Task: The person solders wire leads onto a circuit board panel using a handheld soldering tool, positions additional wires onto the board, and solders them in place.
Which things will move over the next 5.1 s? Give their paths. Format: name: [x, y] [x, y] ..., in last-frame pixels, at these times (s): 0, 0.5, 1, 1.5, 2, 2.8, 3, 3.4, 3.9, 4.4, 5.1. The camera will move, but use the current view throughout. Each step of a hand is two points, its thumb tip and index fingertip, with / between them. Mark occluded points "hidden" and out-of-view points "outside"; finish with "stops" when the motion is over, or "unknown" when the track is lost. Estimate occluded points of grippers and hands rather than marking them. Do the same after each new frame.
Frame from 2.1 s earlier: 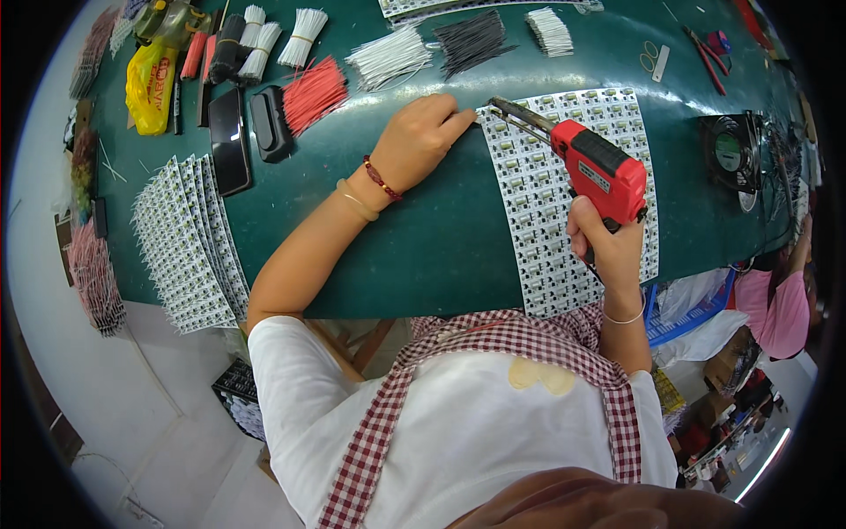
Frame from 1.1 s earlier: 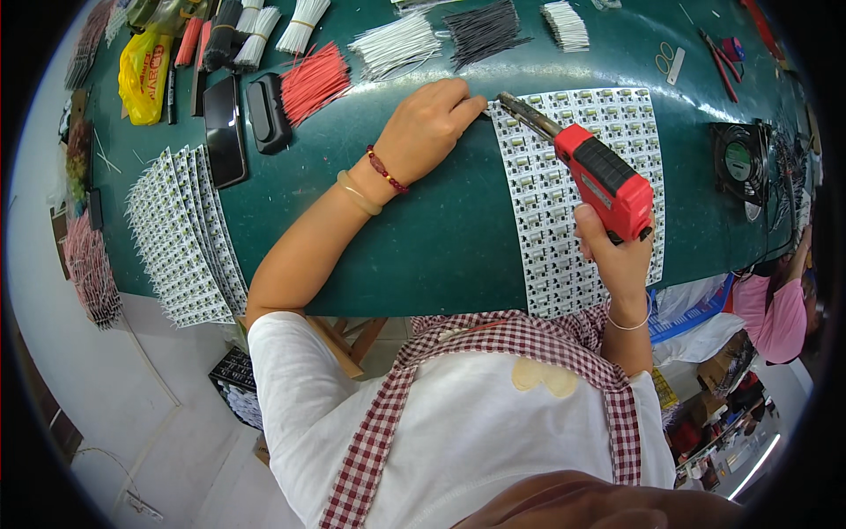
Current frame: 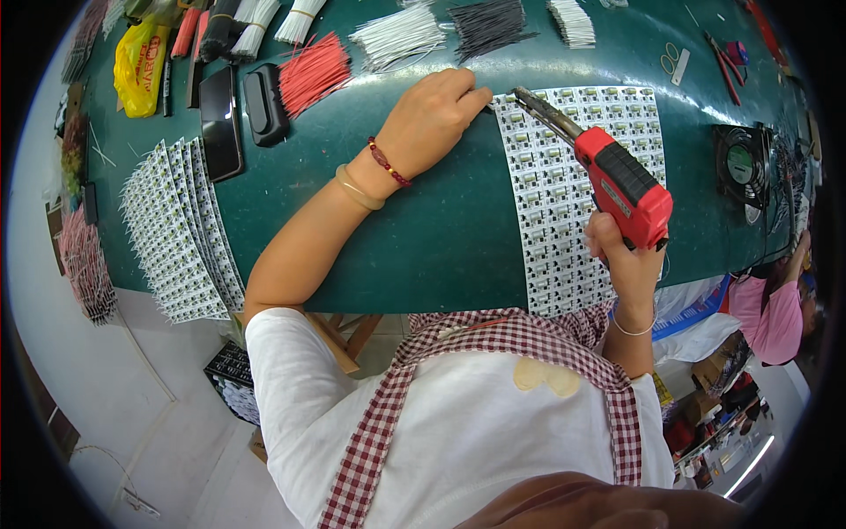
red and black soldering gun: [615, 173] [599, 178] [599, 179] [604, 178] [632, 189] [641, 198] [645, 196] [653, 200] [659, 213] [626, 204] [620, 211]
small bunch of white wire leads: [490, 104] [493, 105] [494, 106] [494, 106] [477, 107] [450, 108] [443, 108] [457, 115] [470, 138] [578, 244] [570, 245]
left hand: [464, 104]/[486, 96] [467, 108]/[487, 99] [467, 108]/[487, 99] [467, 109]/[487, 101] [473, 109]/[483, 103] [439, 105]/[440, 97] [433, 111]/[431, 100] [449, 114]/[443, 109] [458, 135]/[453, 134] [563, 245]/[568, 237] [563, 251]/[564, 240]
right hand: [586, 217]/[594, 212] [575, 214]/[584, 215] [577, 215]/[585, 218] [578, 220]/[589, 218] [604, 224]/[610, 217] [613, 232]/[616, 221] [617, 231]/[620, 227] [623, 234]/[623, 235] [630, 246]/[626, 249] [575, 253]/[597, 211] [574, 248]/[588, 237]

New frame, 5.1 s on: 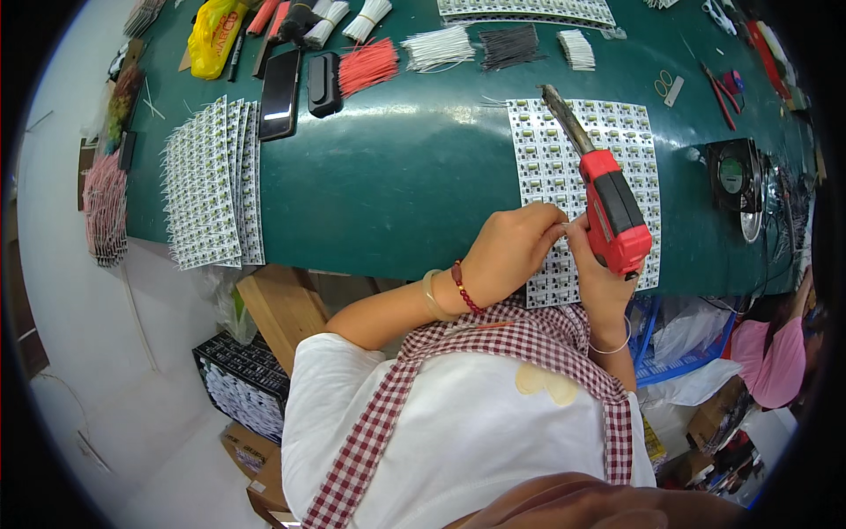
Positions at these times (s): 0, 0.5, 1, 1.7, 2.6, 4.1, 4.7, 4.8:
red and black soldering gun: [609, 196] [614, 194] [611, 193] [612, 192] [613, 181] [605, 176] [607, 178] [611, 178]
small bunch of white wire leads: [566, 226] [575, 221] [568, 224] [569, 228] [505, 128] stops
left hand: [559, 232]/[560, 222] [559, 232]/[561, 224] [560, 225]/[564, 223] [561, 220]/[558, 221] [483, 130]/[502, 124] stops
right hand: [569, 228]/[581, 220] [570, 229]/[585, 217] [570, 227]/[586, 214] [574, 230]/[595, 211] [599, 208]/[595, 232] [580, 208]/[589, 209] stops

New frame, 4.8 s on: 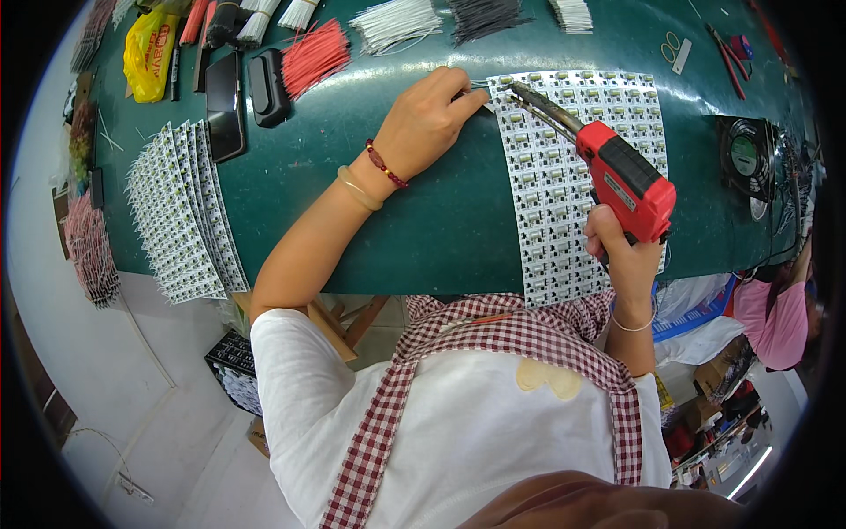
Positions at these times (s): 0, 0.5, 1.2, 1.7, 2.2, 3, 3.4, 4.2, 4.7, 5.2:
red and black soldering gun: [617, 168] [597, 169] [631, 168] [612, 174] [617, 175] [633, 178] [623, 188] [616, 194] [619, 201] [610, 202]
small bunch of white wire leads: [489, 104] [490, 102] [490, 102] [492, 109] [492, 110] [490, 110] [494, 113] [495, 121] stops
left hand: [461, 104]/[484, 95] [463, 103]/[484, 95] [468, 105]/[482, 97] [470, 111]/[486, 104] [469, 114]/[486, 105] [471, 111]/[483, 106] [470, 115]/[485, 107] [472, 126]/[487, 116] [471, 124]/[485, 116] [473, 131]/[490, 120]
right hand: [588, 208]/[593, 202] [575, 205]/[584, 210] [608, 206]/[602, 206] [594, 210]/[590, 211] [594, 213]/[595, 206] [611, 215]/[609, 190] [602, 224]/[599, 203] [585, 233]/[591, 228] [596, 234]/[595, 224] [578, 243]/[589, 233]

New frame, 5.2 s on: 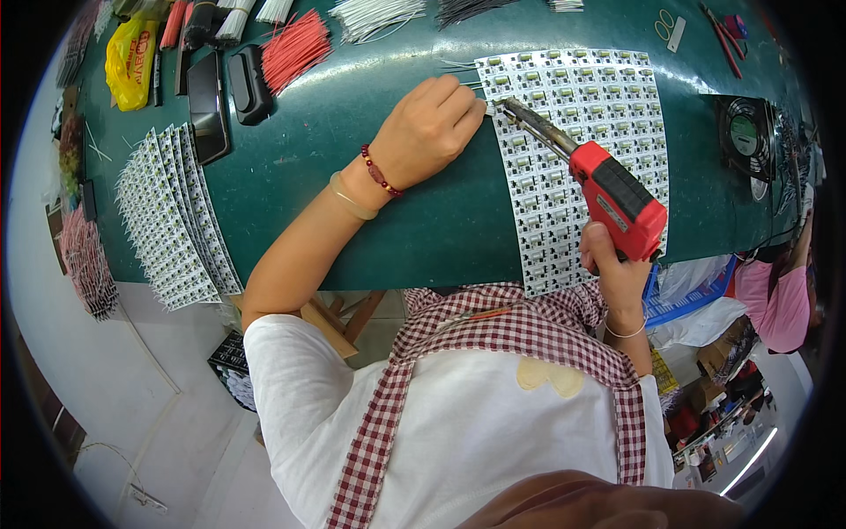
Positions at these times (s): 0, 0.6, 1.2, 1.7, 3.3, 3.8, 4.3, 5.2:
red and black soldering gun: [609, 186] [613, 187] [609, 189] [628, 197] [613, 217] [625, 221] [614, 223] [612, 224]
small bunch of white wire leads: [488, 110] [489, 111] [490, 113] [489, 114] [495, 122] [492, 122] [497, 131] [496, 132]
left hand: [463, 117]/[480, 105] [464, 118]/[481, 108] [465, 121]/[481, 110] [466, 121]/[481, 110] [469, 122]/[484, 117] [467, 122]/[479, 117] [468, 136]/[488, 128] [472, 136]/[489, 128]
right hand: [578, 230]/[588, 219] [592, 223]/[592, 229] [575, 232]/[588, 221] [594, 241]/[597, 234] [577, 253]/[583, 241] [599, 259]/[588, 252] [590, 257]/[582, 253] [582, 259]/[582, 256]

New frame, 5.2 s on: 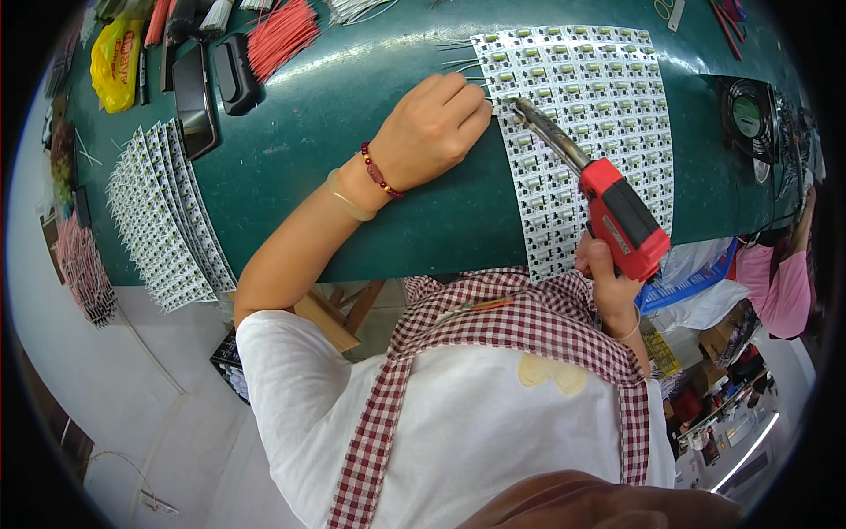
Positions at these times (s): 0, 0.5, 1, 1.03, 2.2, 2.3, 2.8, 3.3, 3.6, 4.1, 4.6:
red and black soldering gun: [616, 205] [625, 215] [608, 218] [608, 219] [616, 225] [612, 225] [613, 228] [607, 231] [619, 234] [613, 237] [605, 239]
small bunch of white wire leads: [493, 111] [495, 115] [497, 121] [497, 121] [496, 123] [497, 126] [498, 126] [497, 128] [496, 127] [499, 133] [500, 139]
left hand: [468, 117]/[486, 107] [470, 119]/[484, 112] [471, 124]/[489, 114] [471, 124]/[489, 115] [467, 125]/[488, 119] [468, 127]/[487, 121] [473, 130]/[488, 123] [473, 130]/[490, 125] [471, 130]/[486, 124] [472, 139]/[491, 131] [475, 144]/[492, 137]
right hand: [587, 241]/[586, 238] [597, 252]/[595, 221] [586, 253]/[582, 256] [585, 253]/[582, 256] [590, 261]/[584, 239] [587, 260]/[580, 252] [586, 261]/[582, 260] [571, 266]/[576, 256] [586, 268]/[581, 266] [584, 271]/[579, 264] [572, 273]/[572, 267]

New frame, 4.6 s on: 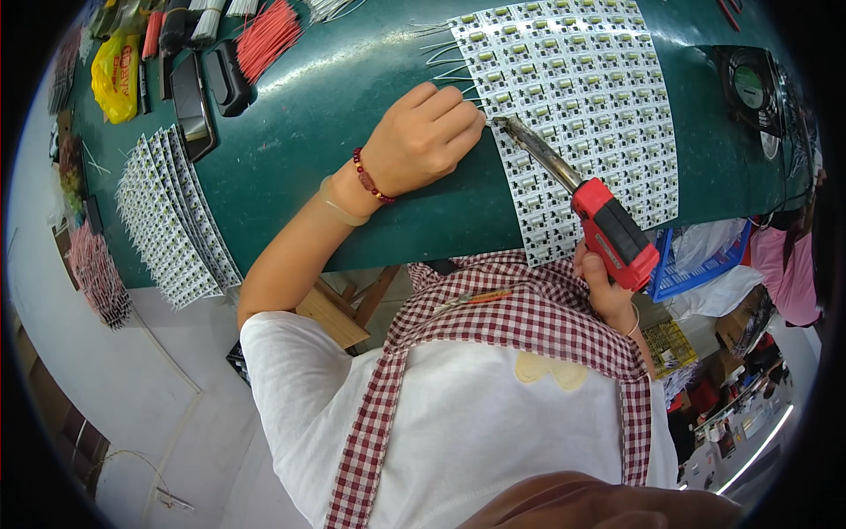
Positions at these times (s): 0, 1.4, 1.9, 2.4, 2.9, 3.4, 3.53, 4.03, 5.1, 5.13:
small bunch of white wire leads: [488, 120] [487, 121] [490, 126] [492, 127] [490, 128] [492, 129] [492, 129] [492, 129] [496, 138] [497, 138]
left hand: [464, 127]/[479, 119] [461, 130]/[479, 118] [463, 133]/[482, 124] [465, 131]/[482, 126] [463, 132]/[482, 128] [465, 136]/[482, 130] [466, 135]/[483, 130] [465, 137]/[483, 131] [468, 146]/[491, 139] [470, 146]/[492, 140]
right hand: [573, 257]/[574, 251] [581, 259]/[577, 250] [579, 261]/[576, 253] [584, 261]/[580, 256] [582, 261]/[579, 258] [575, 261]/[577, 252] [574, 258]/[575, 251] [593, 264]/[585, 256] [579, 267]/[578, 262] [578, 266]/[578, 260]

